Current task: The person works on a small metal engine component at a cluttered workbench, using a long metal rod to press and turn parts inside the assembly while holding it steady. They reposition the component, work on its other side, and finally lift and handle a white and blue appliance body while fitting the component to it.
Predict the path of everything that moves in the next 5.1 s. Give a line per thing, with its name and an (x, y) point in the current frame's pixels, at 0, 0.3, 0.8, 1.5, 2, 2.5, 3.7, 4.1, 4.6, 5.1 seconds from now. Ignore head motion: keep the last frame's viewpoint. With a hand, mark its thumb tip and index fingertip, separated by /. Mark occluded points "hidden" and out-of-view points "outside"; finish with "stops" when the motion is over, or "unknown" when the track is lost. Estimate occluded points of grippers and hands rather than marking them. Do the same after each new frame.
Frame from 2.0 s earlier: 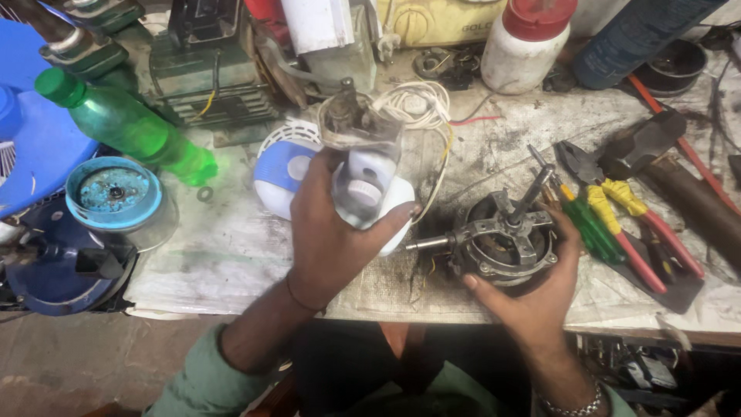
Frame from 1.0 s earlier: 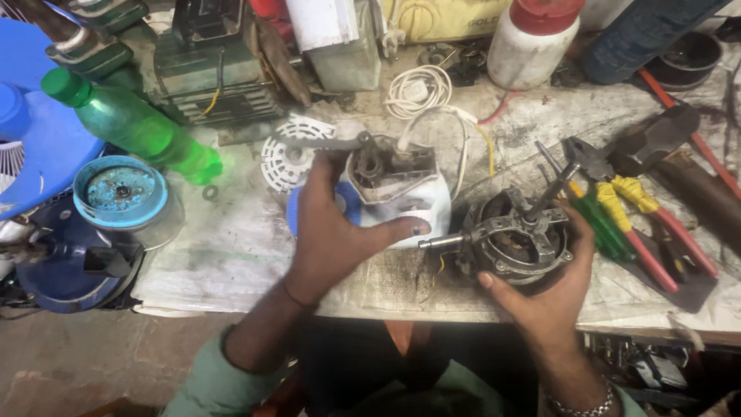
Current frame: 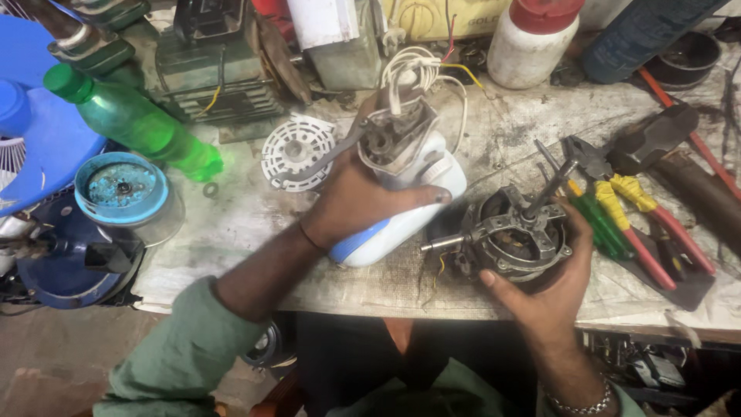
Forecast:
white and blue fan base: (399, 197) (397, 201) (423, 212) stops
metal fan motor with shaft: (516, 237) (515, 240) (558, 222) (643, 86) (645, 76) (574, 48) (486, 51) (483, 60) (473, 62) (462, 63)
left hand: (444, 198)/(415, 97) (447, 186)/(438, 123) (474, 168)/(439, 114) (414, 176)/(415, 131) (442, 180)/(459, 128) (435, 176)/(447, 125) (488, 140)/outside (485, 140)/outside (493, 132)/outside (476, 142)/outside
right hand: (490, 274)/(558, 203) (489, 276)/(560, 209) (551, 244)/(594, 196) (558, 131)/(586, 57) (557, 156)/(597, 56) (565, 141)/(592, 11) (484, 141)/(492, 45) (470, 180)/(509, 127) (431, 180)/(478, 149) (423, 167)/(460, 132)

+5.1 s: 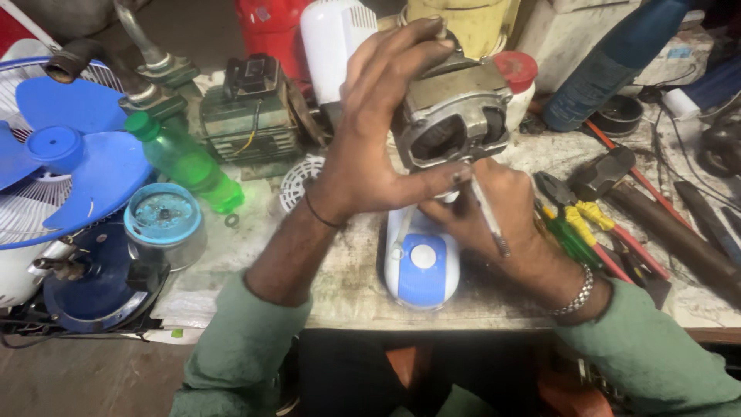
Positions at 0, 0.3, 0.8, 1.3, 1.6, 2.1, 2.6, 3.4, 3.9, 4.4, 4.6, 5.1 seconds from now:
white and blue fan base: (424, 241) (463, 243) (513, 236) (487, 196) (496, 204) (505, 199) stops
metal fan motor with shaft: (452, 114) (450, 113) (367, 186) (344, 254) (358, 265) (375, 264) (383, 267) stops
amber-handled screwdriver: hidden hidden hidden hidden hidden hidden (653, 225) (464, 210) (462, 208) (436, 217) (428, 209) (427, 206)
left hand: (466, 173)/(441, 48) (474, 179)/(444, 24) (383, 162)/(338, 156) (325, 209)/(320, 239) (350, 220)/(325, 256) (436, 284)/(417, 212) (433, 283)/(420, 216) (401, 242)/(403, 206) (403, 249)/(396, 211) (401, 265)/(421, 228) stops
right hand: (419, 201)/(449, 171) (438, 208)/(452, 156) (447, 218)/(421, 168) (473, 255)/(435, 223) (512, 237)/(496, 196) (574, 286)/(598, 281) (630, 248)/(635, 237) (458, 215)/(481, 173) (457, 215)/(469, 165) (432, 224)/(429, 186) (432, 219)/(418, 177) (435, 215)/(419, 176)

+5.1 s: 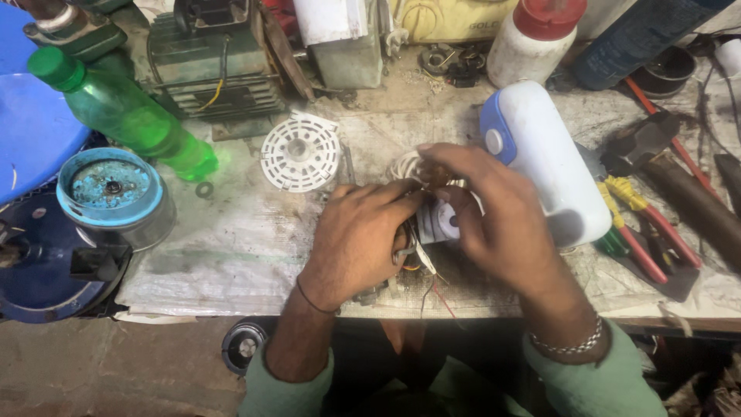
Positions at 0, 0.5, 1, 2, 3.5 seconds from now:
left hand: (401, 240)/(419, 199) (399, 240)/(418, 199) (396, 237)/(416, 193) (414, 227)/(409, 171) (400, 216)/(387, 137)
right hand: (441, 187)/(428, 142) (434, 188)/(435, 138) (444, 191)/(436, 140) (436, 185)/(429, 134) (441, 188)/(443, 142)

